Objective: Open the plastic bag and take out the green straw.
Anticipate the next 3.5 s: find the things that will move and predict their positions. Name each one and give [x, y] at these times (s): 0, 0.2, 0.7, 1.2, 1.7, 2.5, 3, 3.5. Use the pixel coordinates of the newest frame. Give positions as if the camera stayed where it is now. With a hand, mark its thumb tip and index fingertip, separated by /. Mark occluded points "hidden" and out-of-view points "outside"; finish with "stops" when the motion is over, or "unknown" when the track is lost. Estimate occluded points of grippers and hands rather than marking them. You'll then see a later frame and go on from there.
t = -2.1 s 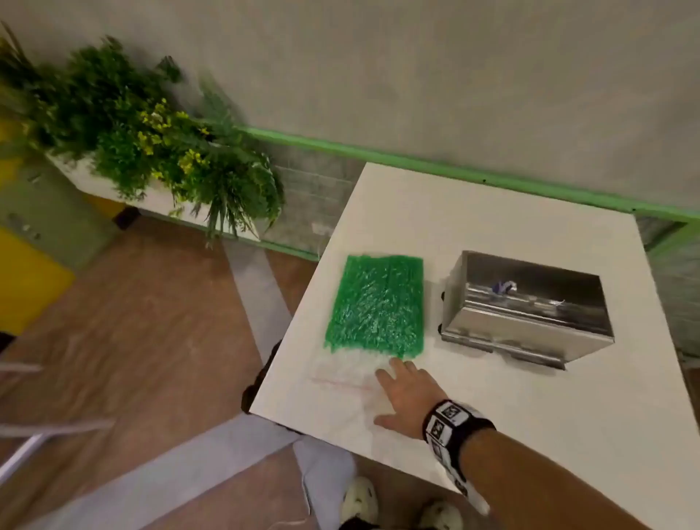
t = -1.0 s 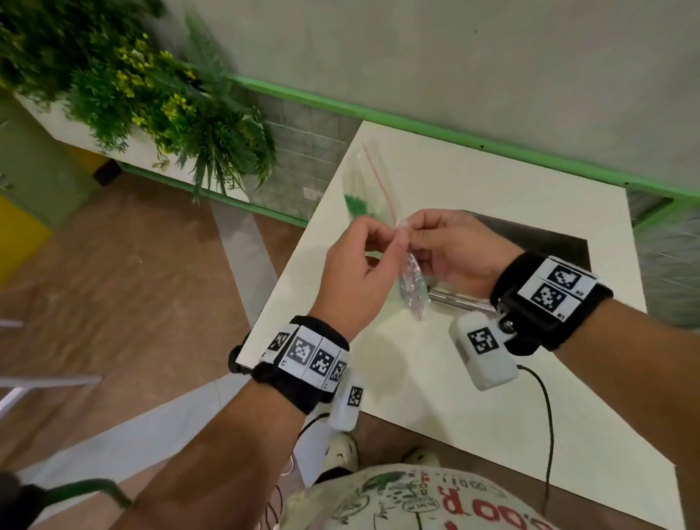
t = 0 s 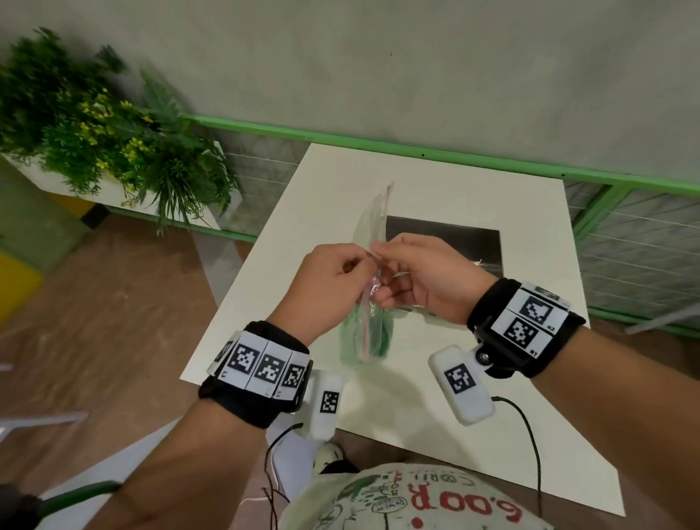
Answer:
clear plastic zip bag: [370, 290] [359, 291] [333, 302] [338, 290] [342, 292] [342, 265] [348, 261] [365, 263]
bundle of green straws: [367, 328] [362, 330] [340, 342] [350, 329] [358, 307] [340, 286] [355, 301] [366, 292]
left hand: [373, 261]/[381, 278] [366, 272]/[361, 277] [335, 262]/[333, 281] [342, 241]/[335, 261] [304, 242]/[285, 245] [338, 341]/[336, 234] [327, 243]/[336, 240] [336, 328]/[334, 272]
right hand: [371, 247]/[387, 262] [362, 254]/[369, 266] [341, 257]/[332, 268] [348, 236]/[349, 253] [391, 249]/[409, 257] [362, 233]/[354, 240] [330, 324]/[335, 276] [344, 328]/[354, 286]

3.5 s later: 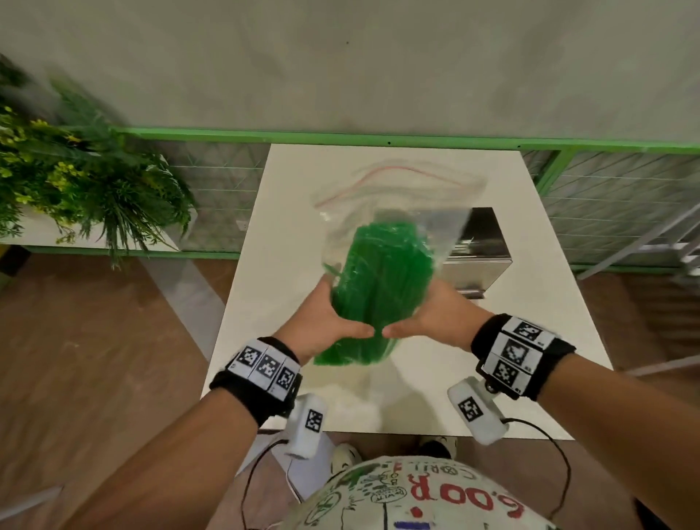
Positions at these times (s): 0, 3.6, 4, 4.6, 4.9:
clear plastic zip bag: [385, 262] [392, 351] [394, 326] [413, 273] [424, 252]
bundle of green straws: [377, 290] [386, 312] [400, 283] [422, 261] [443, 242]
right hand: [386, 334]/[381, 288] [386, 342]/[399, 305] [387, 320]/[384, 317] [418, 259]/[408, 271] [432, 236]/[410, 257]

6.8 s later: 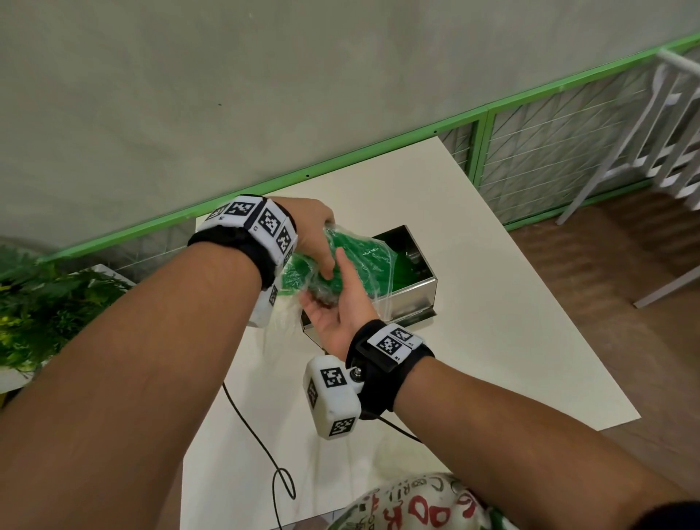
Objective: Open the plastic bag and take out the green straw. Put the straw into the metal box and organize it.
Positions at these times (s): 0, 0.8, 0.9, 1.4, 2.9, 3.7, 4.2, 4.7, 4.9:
clear plastic zip bag: [328, 273] [265, 292] [249, 300] [180, 331] [252, 385] outside [215, 387] [255, 327] [255, 327]
bundle of green straws: [355, 268] [343, 272] [340, 274] [331, 280] stops
single green straw: hidden hidden hidden hidden [282, 327] [282, 327] [319, 352] [359, 237] hidden
left hand: [335, 273]/[330, 224] [271, 283]/[273, 239] [261, 284]/[262, 240] [215, 289]/[220, 242] [253, 397]/[218, 395] [191, 511]/[189, 523] [207, 375]/[203, 380] [217, 283]/[201, 282] [265, 252]/[249, 259]
right hand: [335, 249]/[316, 267] [269, 266]/[266, 282] [257, 273]/[255, 285] [202, 313]/[214, 321] [376, 369]/[372, 356] [269, 361]/[286, 351] [352, 395]/[361, 394] [406, 267]/[406, 269] [397, 273]/[397, 274]

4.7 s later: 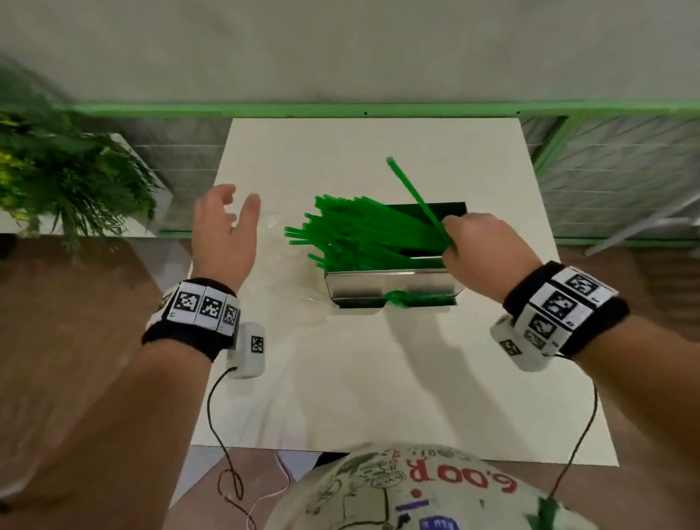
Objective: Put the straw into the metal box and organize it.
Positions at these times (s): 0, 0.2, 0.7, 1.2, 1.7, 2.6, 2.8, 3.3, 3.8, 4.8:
bundle of green straws: [366, 233] [366, 233] [370, 234] [370, 231] [379, 234] [374, 229] [378, 233] [380, 237] [375, 234] [379, 244]
left hand: [254, 196]/[234, 189] [319, 179]/[294, 182] [345, 202]/[328, 210] [338, 198]/[328, 204] [364, 186]/[327, 187] [343, 195]/[342, 199] [355, 195]/[327, 186] [371, 207]/[353, 208] [349, 196]/[338, 195] [372, 212]/[362, 212]
right hand: [459, 248]/[459, 250] [441, 250]/[440, 252] [411, 263]/[411, 217] [409, 264]/[410, 218] [405, 254]/[410, 212] [385, 265]/[403, 208] [383, 269]/[401, 210] [389, 283]/[390, 229] [390, 282]/[406, 212] [387, 287]/[388, 223]

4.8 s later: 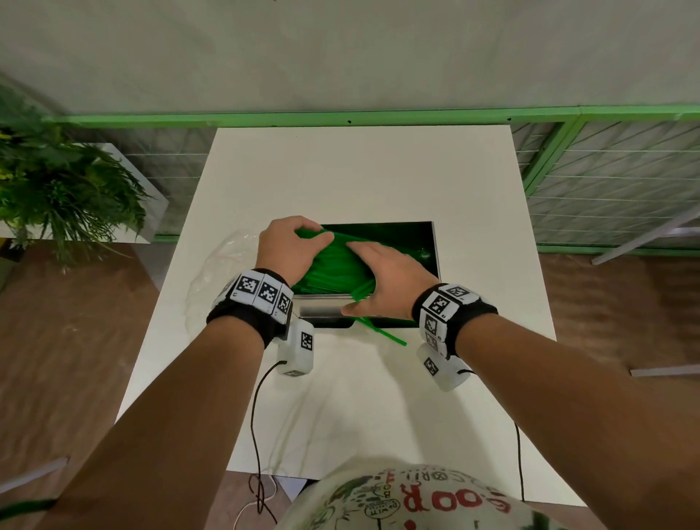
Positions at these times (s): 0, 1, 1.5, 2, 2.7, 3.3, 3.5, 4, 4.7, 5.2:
bundle of green straws: [339, 264] [335, 261] [336, 265] [341, 261] [342, 262] [322, 266] [311, 262] [319, 264] [326, 262] [319, 265]
left hand: [331, 232]/[323, 231] [310, 215]/[296, 220] [312, 229]/[322, 235] [312, 226]/[306, 205] [323, 249]/[301, 230] [317, 231]/[315, 252] [294, 215]/[301, 228] [319, 218]/[327, 223] [322, 218]/[316, 205] [330, 213]/[321, 222]
right hand: [343, 311]/[350, 242] [345, 305]/[354, 246] [353, 266]/[357, 243] [367, 273]/[350, 242] [371, 255]/[366, 241] [370, 266]/[362, 241] [369, 266]/[364, 242] [364, 267]/[369, 241] [357, 269]/[366, 233] [344, 268]/[354, 240]

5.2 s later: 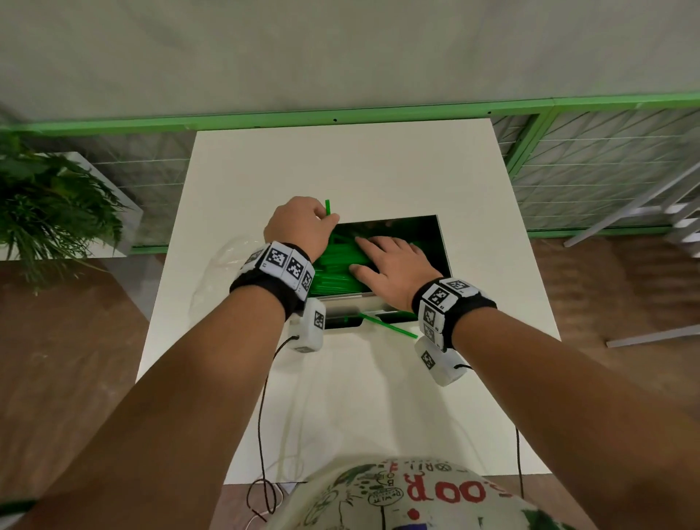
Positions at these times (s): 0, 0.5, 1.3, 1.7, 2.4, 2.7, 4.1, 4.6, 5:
bundle of green straws: [345, 264] [338, 268] [373, 275] [373, 275] [373, 275] [344, 267] [372, 269] [353, 270] [349, 267]
single green straw: [328, 210] [250, 191] hidden hidden hidden hidden hidden hidden hidden
single green straw: [390, 326] [390, 326] [379, 323] [371, 323] [403, 231] hidden hidden hidden hidden
left hand: [337, 211]/[327, 222] [213, 137]/[216, 159] [324, 248]/[301, 219] [349, 260]/[336, 239] [286, 255]/[289, 245] [300, 282]/[295, 263] [347, 261]/[335, 222] [339, 270]/[330, 235] [343, 269]/[324, 226]
right hand: [355, 266]/[360, 238] [371, 260]/[364, 240] [397, 349]/[395, 335] [383, 331]/[382, 328] [431, 288]/[442, 285] [393, 270]/[395, 253] [386, 272]/[378, 255] [376, 281]/[370, 265] [373, 280]/[367, 267]

